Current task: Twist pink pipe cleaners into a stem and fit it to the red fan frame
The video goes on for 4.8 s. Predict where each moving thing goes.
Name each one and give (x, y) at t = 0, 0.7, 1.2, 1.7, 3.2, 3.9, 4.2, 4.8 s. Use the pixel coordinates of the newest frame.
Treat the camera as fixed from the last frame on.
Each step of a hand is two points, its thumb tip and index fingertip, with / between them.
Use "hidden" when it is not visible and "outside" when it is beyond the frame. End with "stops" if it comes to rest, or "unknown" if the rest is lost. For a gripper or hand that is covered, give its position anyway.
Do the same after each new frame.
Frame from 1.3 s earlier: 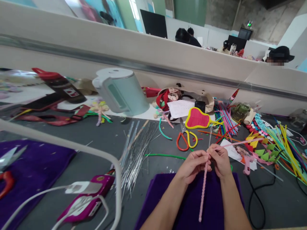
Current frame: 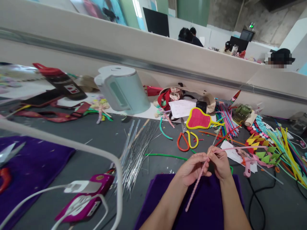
twisted pink pipe cleaner stem: (203, 169) (203, 155) (209, 153) (203, 170) (202, 169) (205, 155) (202, 169) (200, 170)
right hand: (209, 153)/(209, 160) (206, 150)/(204, 154) (210, 149)/(210, 154) (210, 154)/(211, 159) (209, 154)/(210, 159) (207, 152)/(208, 155) (210, 154)/(210, 158) (208, 155)/(209, 158)

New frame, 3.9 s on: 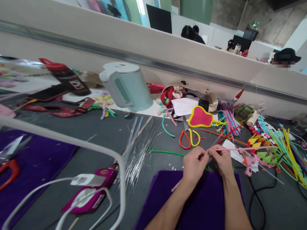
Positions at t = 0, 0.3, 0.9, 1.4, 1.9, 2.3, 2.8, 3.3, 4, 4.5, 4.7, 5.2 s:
twisted pink pipe cleaner stem: (207, 153) (205, 167) (202, 167) (206, 169) (202, 169) (204, 168) (202, 167) (206, 169) (201, 167) (210, 152) (207, 169) (210, 155)
left hand: (209, 153)/(206, 160) (210, 152)/(211, 160) (212, 155)/(208, 160) (211, 156)/(212, 162) (211, 156)/(207, 160) (211, 154)/(209, 161) (212, 156)/(210, 161) (213, 154)/(212, 162) (211, 152)/(210, 157) (210, 154)/(210, 161) (212, 152)/(213, 159) (211, 154)/(209, 162)
right hand: (209, 150)/(210, 153) (212, 152)/(213, 156) (210, 153)/(211, 156) (213, 154)/(214, 158) (210, 152)/(211, 155) (211, 153)/(212, 156) (211, 152)/(213, 156) (212, 152)/(214, 156) (212, 149)/(211, 152) stops

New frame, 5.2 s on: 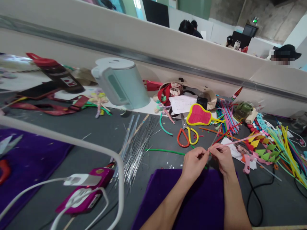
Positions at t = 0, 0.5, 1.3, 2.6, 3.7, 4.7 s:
twisted pink pipe cleaner stem: (208, 153) (200, 173) (207, 153) (204, 166) (215, 151) (215, 149)
left hand: (209, 152)/(207, 160) (209, 153)/(208, 161) (209, 154)/(206, 160) (212, 154)/(210, 158) (200, 143)/(199, 143) (200, 143)/(199, 145)
right hand: (210, 149)/(210, 152) (209, 149)/(210, 153) (209, 149)/(209, 152) (212, 151)/(212, 153) (205, 147)/(204, 149) (206, 148)/(204, 145)

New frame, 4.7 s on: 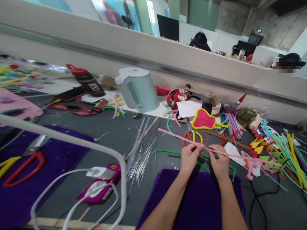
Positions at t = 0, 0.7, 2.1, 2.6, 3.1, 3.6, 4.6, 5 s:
twisted pink pipe cleaner stem: (218, 152) (217, 149) (217, 153) (238, 126) (238, 116) (232, 125) (211, 164) (220, 151)
left hand: (204, 145)/(203, 147) (207, 150)/(207, 154) (202, 142)/(201, 144) (205, 146)/(205, 148) (202, 145)/(203, 149) (202, 145)/(203, 149) (201, 142)/(200, 143) (201, 142)/(201, 143)
right hand: (209, 151)/(208, 148) (209, 151)/(207, 153) (209, 150)/(207, 151) (231, 118)/(231, 118) (232, 108)/(232, 109) unknown

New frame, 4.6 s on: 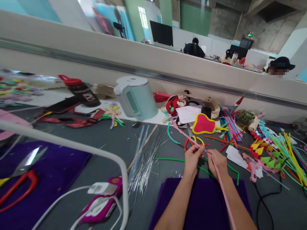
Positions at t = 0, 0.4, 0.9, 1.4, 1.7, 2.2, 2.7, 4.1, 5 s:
twisted pink pipe cleaner stem: (216, 169) (224, 155) (224, 153) (223, 167) (222, 151) (217, 171) (223, 150) (224, 154) (224, 153)
left hand: (205, 147)/(204, 148) (205, 147)/(204, 148) (207, 147)/(205, 149) (207, 148)/(205, 151) (206, 150)/(205, 153) (208, 149)/(206, 153) (207, 151)/(206, 155) (208, 149)/(206, 152) (207, 149)/(205, 152)

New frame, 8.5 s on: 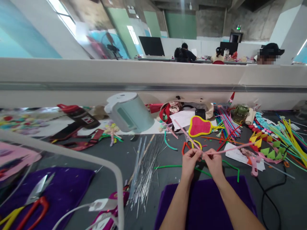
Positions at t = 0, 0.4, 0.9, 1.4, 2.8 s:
twisted pink pipe cleaner stem: (219, 152) (219, 157) (218, 166) (215, 151) (218, 153)
pink pipe cleaner: (186, 134) (181, 141) (184, 137) (183, 139) (182, 141)
right hand: (204, 154)/(204, 158) (202, 155)/(201, 159) (205, 154)/(203, 159) (200, 160)/(201, 162) (201, 156)/(201, 159)

